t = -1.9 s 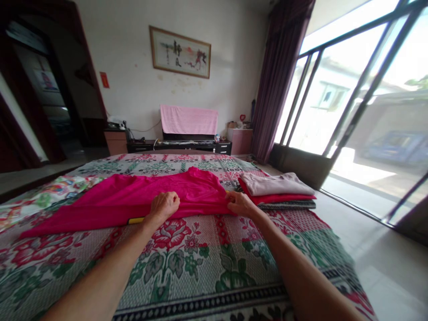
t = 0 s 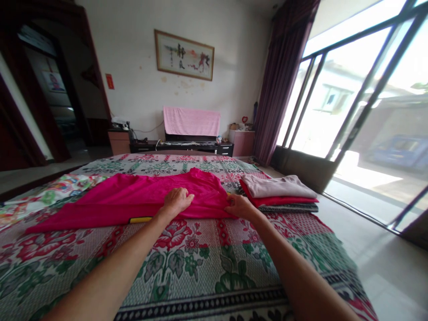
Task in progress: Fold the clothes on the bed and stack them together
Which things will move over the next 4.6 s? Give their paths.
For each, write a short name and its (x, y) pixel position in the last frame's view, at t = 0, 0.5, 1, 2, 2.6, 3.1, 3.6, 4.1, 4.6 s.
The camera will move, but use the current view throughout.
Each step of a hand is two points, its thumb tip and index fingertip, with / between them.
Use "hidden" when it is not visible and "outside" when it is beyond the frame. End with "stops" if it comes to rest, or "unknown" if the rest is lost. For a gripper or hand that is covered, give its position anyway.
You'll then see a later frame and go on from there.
left hand: (190, 196)/(188, 197) (189, 196)/(190, 192) (206, 197)/(206, 197) (208, 196)/(208, 196) (213, 213)/(213, 211) (156, 202)/(159, 203) (132, 213)/(136, 213) (116, 214)/(122, 209) (84, 217)/(81, 214)
right hand: (227, 209)/(226, 203) (226, 210)/(225, 204) (226, 210)/(225, 206) (231, 198)/(231, 199) (229, 203)/(224, 199) (222, 204)/(216, 203) (181, 205)/(175, 206) (178, 205)/(174, 200) (176, 205)/(174, 201)

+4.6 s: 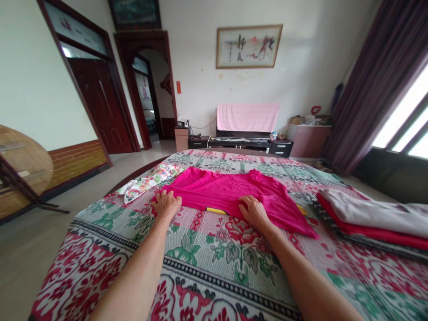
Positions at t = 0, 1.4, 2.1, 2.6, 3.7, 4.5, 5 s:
left hand: (176, 197)/(174, 194) (183, 203)/(184, 206) (158, 197)/(157, 198) (160, 192)/(158, 190) (170, 181)/(172, 180) (168, 178)/(169, 179) (176, 193)/(172, 187)
right hand: (241, 205)/(238, 201) (234, 210)/(234, 216) (248, 205)/(246, 205) stops

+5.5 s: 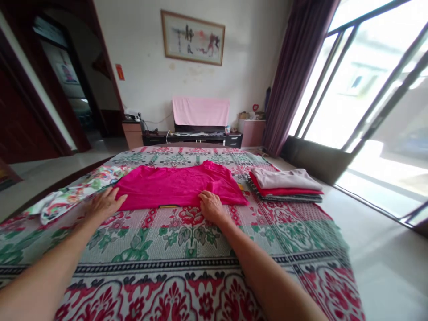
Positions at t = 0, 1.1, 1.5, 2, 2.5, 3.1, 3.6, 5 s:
left hand: (123, 195)/(115, 190) (184, 200)/(186, 197) (188, 203)/(191, 200) (196, 203)/(197, 205) (195, 202)/(196, 205) (194, 203)/(195, 207) (191, 197)/(192, 198) (191, 199)/(194, 199)
right hand: (201, 202)/(196, 197) (220, 197)/(218, 198) (207, 192)/(202, 190) (208, 189)/(204, 188) (224, 201)/(220, 205) (225, 199)/(224, 204) (239, 190)/(235, 193) (242, 194)/(240, 195)

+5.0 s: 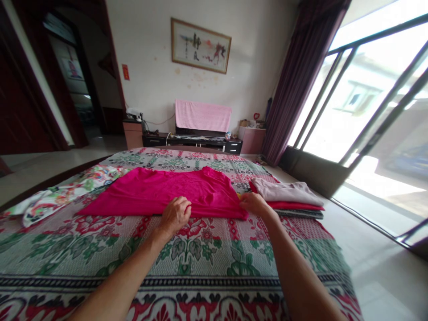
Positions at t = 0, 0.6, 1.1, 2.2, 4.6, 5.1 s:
magenta shirt: (171, 190) (172, 190) (172, 190) (172, 191) (172, 202) (175, 205)
left hand: (189, 207)/(191, 207) (189, 210)/(181, 198) (189, 209)/(181, 196) (121, 209)/(128, 203) (123, 195)/(121, 199) (172, 198)/(168, 192)
right hand: (242, 204)/(239, 205) (214, 197)/(213, 197) (211, 195)/(209, 189) (215, 219)/(209, 209) (227, 208)/(225, 211) (225, 177)/(223, 173)

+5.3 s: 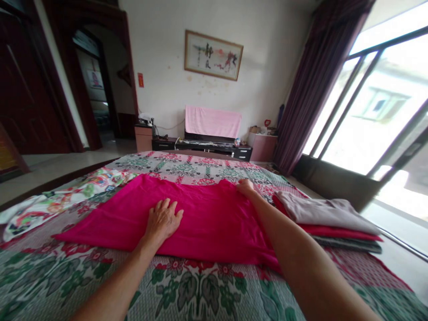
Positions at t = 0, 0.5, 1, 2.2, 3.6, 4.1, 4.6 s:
left hand: (180, 212)/(176, 203) (180, 211)/(176, 204) (180, 212)/(176, 203) (180, 211)/(176, 203) (180, 211)/(178, 201) (236, 209)/(234, 203) (236, 195)/(234, 198)
right hand: (238, 187)/(237, 187) (244, 182)/(243, 185) (246, 189)/(247, 191) (226, 190)/(222, 188) (248, 192)/(249, 195) (249, 198)/(251, 204) (252, 202)/(250, 203)

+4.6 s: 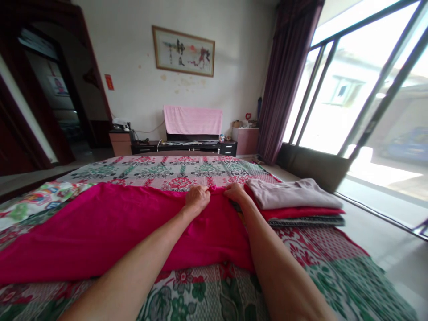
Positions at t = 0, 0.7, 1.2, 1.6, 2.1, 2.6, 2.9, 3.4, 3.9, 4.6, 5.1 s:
left hand: (207, 190)/(207, 193) (200, 168)/(201, 170) (206, 181)/(207, 184) (206, 198)/(210, 200) (207, 209)/(206, 208) (205, 212)/(206, 208) (205, 211)/(206, 209) (205, 212)/(206, 207) (205, 212)/(207, 208) (158, 197)/(157, 199) (156, 199)/(156, 199)
right hand: (226, 195)/(225, 196) (221, 188)/(221, 190) (222, 181)/(221, 181) (230, 184)/(227, 185) (228, 200)/(229, 199) (224, 191)/(220, 189) (225, 190)/(222, 185) (233, 191)/(230, 187) (226, 192)/(221, 191) (197, 194)/(195, 193) (180, 193)/(179, 195)

